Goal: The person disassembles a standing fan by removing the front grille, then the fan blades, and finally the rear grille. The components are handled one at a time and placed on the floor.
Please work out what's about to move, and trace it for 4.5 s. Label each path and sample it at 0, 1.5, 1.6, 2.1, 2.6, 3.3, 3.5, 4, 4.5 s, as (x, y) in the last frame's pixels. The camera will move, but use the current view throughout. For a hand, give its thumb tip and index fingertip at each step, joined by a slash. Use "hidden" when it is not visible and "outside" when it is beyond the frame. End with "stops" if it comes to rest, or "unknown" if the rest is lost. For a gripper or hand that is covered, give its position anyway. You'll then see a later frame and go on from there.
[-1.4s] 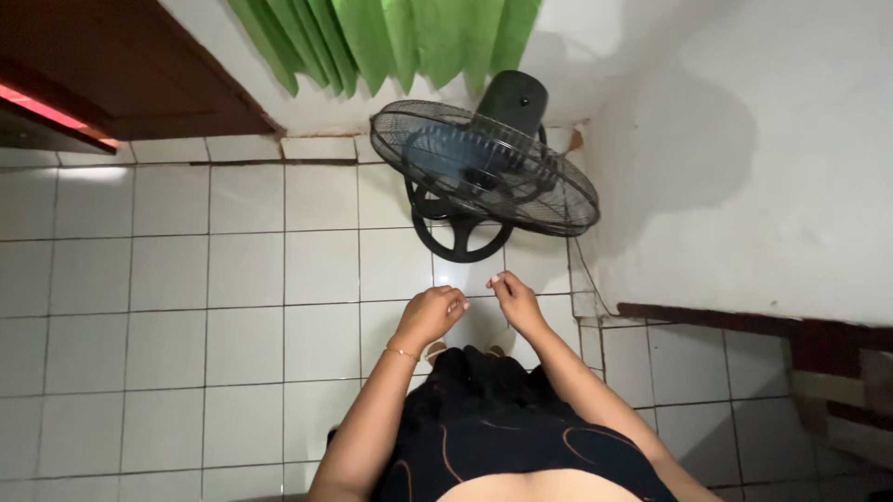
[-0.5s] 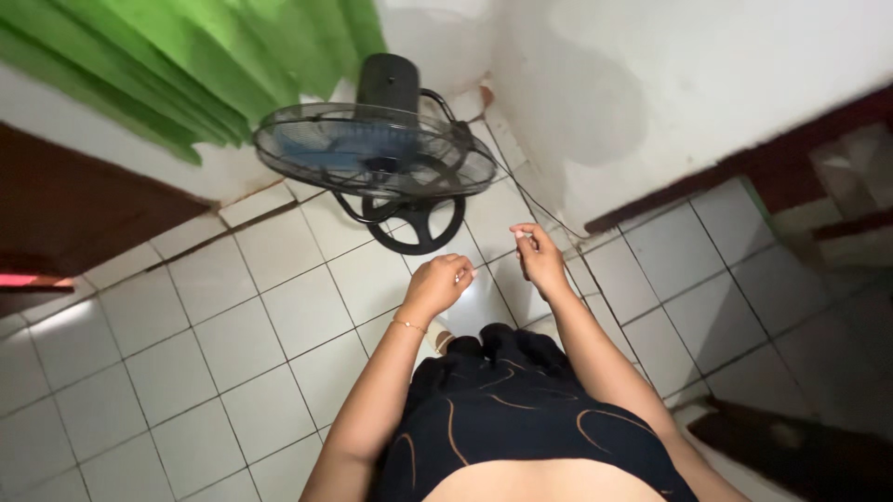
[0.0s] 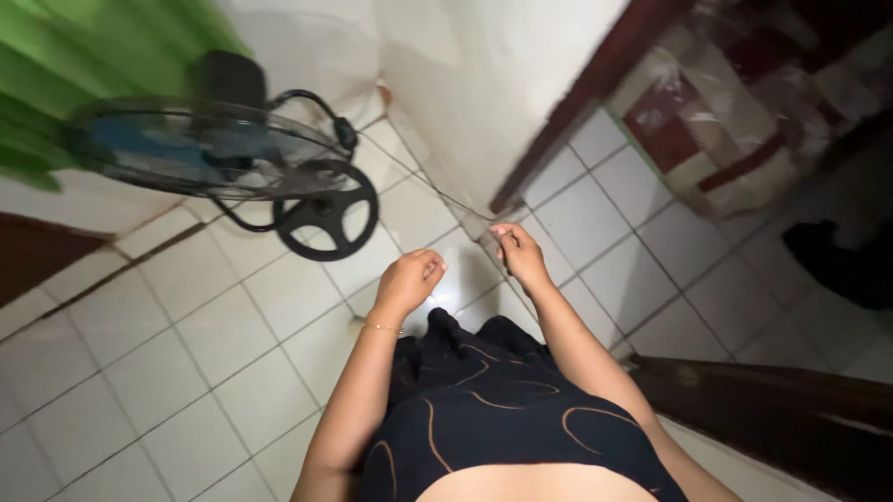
black standing fan: (226, 137) (226, 137) (226, 137) (226, 137) (44, 57) (58, 65) (87, 68) (107, 63) (106, 61)
round wire front grille: (209, 165) (209, 165) (209, 165) (209, 165) (104, 110) (119, 121) (139, 120) (162, 112) (158, 111)
left hand: (443, 268)/(440, 268) (359, 242)/(357, 245) (331, 237)/(330, 240) (202, 192)/(172, 170) (162, 105)/(136, 71) (206, 135)/(182, 103) (220, 137)/(195, 107) (237, 141)/(216, 113) (234, 136)/(205, 111)
right hand: (501, 233)/(493, 231) (440, 203)/(440, 202) (416, 196)/(418, 189) (348, 142)/(372, 105) (350, 145)/(366, 108) (376, 133)/(388, 99) (388, 126)/(405, 93) (396, 99)/(412, 67) (399, 121)/(412, 93)

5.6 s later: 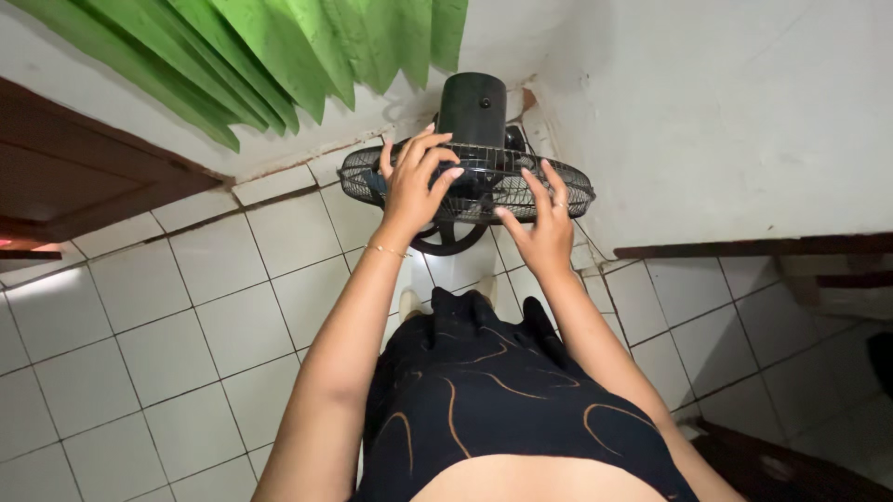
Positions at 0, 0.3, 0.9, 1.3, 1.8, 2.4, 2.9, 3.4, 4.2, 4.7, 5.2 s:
black standing fan: (469, 158) (461, 158) (472, 151) (482, 156) (494, 152) (522, 116) (507, 121) (495, 126) (486, 131) (481, 122) (470, 108)
round wire front grille: (466, 195) (457, 194) (471, 185) (478, 192) (490, 189) (521, 153) (507, 155) (496, 162) (489, 166) (485, 156) (469, 142)
left hand: (458, 173)/(452, 164) (457, 173)/(447, 166) (463, 189)/(447, 171) (452, 185)/(437, 177) (449, 187)/(434, 180) (457, 182)/(442, 174) (477, 168)/(459, 160) (476, 169)/(458, 163) (477, 172)/(457, 167) (472, 169)/(452, 163) (475, 175)/(454, 169)
right hand: (499, 212)/(527, 174) (493, 208)/(520, 173) (503, 207)/(534, 173) (571, 204)/(580, 200) (565, 208)/(573, 209) (629, 207)/(613, 206) (578, 191)/(570, 195) (573, 193)/(568, 194) (579, 187)/(563, 184) (602, 179)/(592, 177) (562, 214)/(582, 197)

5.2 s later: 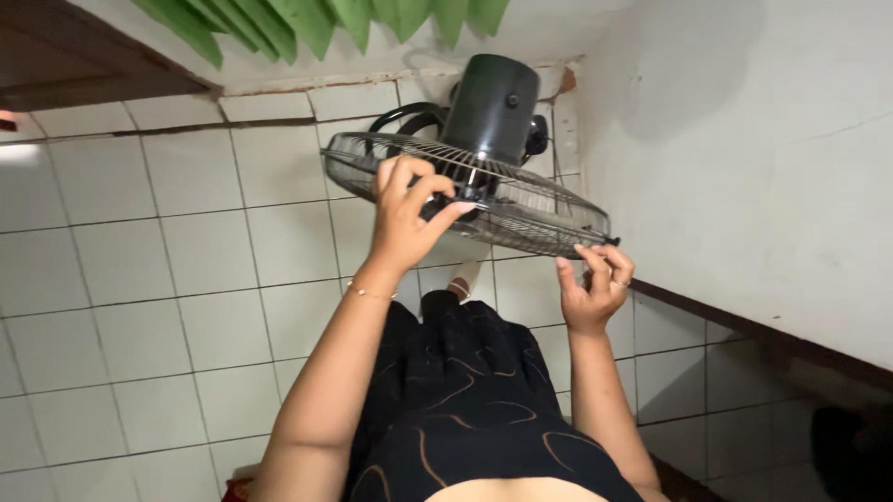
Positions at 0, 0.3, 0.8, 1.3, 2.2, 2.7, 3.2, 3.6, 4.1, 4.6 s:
black standing fan: (477, 159) (467, 166) (457, 178) (459, 159) (468, 159) (471, 154) (464, 155) (463, 154) (470, 158) (493, 162)
round wire front grille: (465, 212) (458, 213) (446, 219) (453, 204) (460, 204) (465, 201) (463, 203) (461, 204) (467, 208) (476, 253)
left hand: (470, 208)/(447, 195) (467, 209)/(448, 197) (459, 213)/(439, 200) (314, 132)/(310, 127) (323, 138)/(325, 135) (333, 148)/(334, 143) (348, 162)/(338, 150) (345, 153)/(321, 143) (326, 143)/(326, 135) (321, 193)/(337, 196)
right hand: (556, 256)/(582, 247) (541, 259)/(569, 253) (538, 264)/(547, 265) (547, 257)/(553, 259) (551, 258)/(558, 260) (565, 257)/(572, 260) (571, 256)/(577, 259) (574, 257)/(580, 261) (571, 264)/(576, 264) (551, 284)/(558, 287)

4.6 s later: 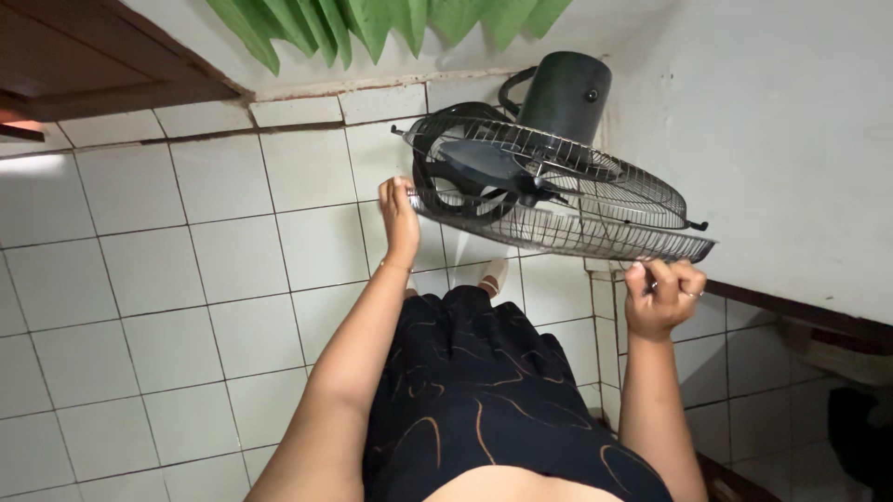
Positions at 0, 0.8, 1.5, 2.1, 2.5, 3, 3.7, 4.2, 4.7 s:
round wire front grille: (558, 233) (525, 308) (459, 282) (518, 279) (577, 283) (551, 271) (556, 227) (525, 249) (525, 249)
left hand: (398, 178)/(410, 182) (487, 320)/(467, 305) (460, 322)/(459, 309) (463, 333)/(462, 319) (485, 324)/(488, 317) (452, 314)/(456, 309) (432, 298)/(440, 297) (435, 302)/(442, 298) (408, 222)/(404, 210)
right hand: (638, 261)/(648, 263) (537, 316)/(539, 309) (508, 293)/(524, 313) (519, 338)/(514, 348) (530, 340)/(526, 346) (523, 315)/(517, 324) (519, 293)/(517, 287) (494, 271)/(498, 261) (510, 212)/(496, 212)

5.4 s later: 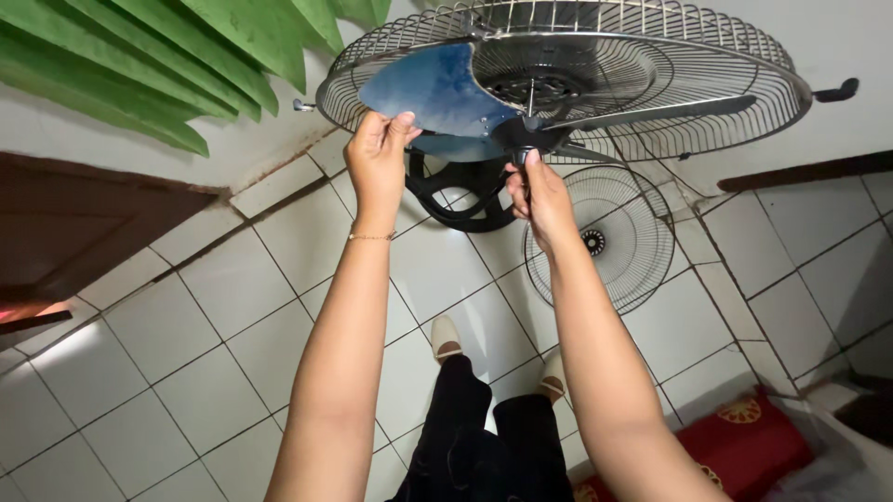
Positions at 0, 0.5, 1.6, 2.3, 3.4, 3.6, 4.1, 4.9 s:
left hand: (407, 113)/(407, 114) (414, 134)/(409, 148) (401, 150)/(402, 148) (405, 158)/(407, 155) stops
right hand: (536, 152)/(508, 169) (500, 166)/(525, 165) (544, 166)/(500, 175) (516, 161)/(526, 171) (530, 160)/(517, 178) (544, 168)/(501, 180) (521, 170)/(513, 182) (505, 174)/(519, 178)

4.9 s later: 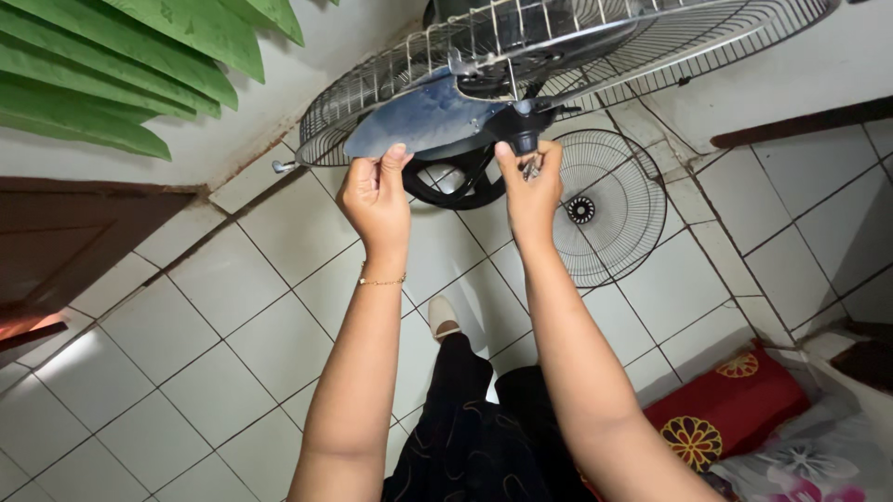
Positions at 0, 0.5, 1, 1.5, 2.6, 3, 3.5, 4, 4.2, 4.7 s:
black blade cap nut: (525, 142) (524, 141) (528, 141) (527, 142) (646, 161) stops
blue fan blades: (518, 120) (517, 117) (519, 117) (517, 117) (502, 122) stops
left hand: (396, 147)/(397, 143) (396, 147)/(396, 140) (395, 146)/(396, 141) (393, 149)/(393, 145) (375, 155)/(362, 141) (478, 169)/(424, 130) (488, 154)/(442, 121) (486, 152)/(451, 128) (487, 153)/(451, 131) (498, 164)/(452, 122)
right hand: (508, 150)/(522, 149) (542, 135)/(508, 158) (561, 139)/(504, 153) (515, 145)/(519, 157) (590, 225)/(575, 234) (549, 178)/(588, 151) (501, 156)/(549, 118) (500, 151)/(546, 118) (497, 156)/(545, 122) (505, 150)/(546, 120)

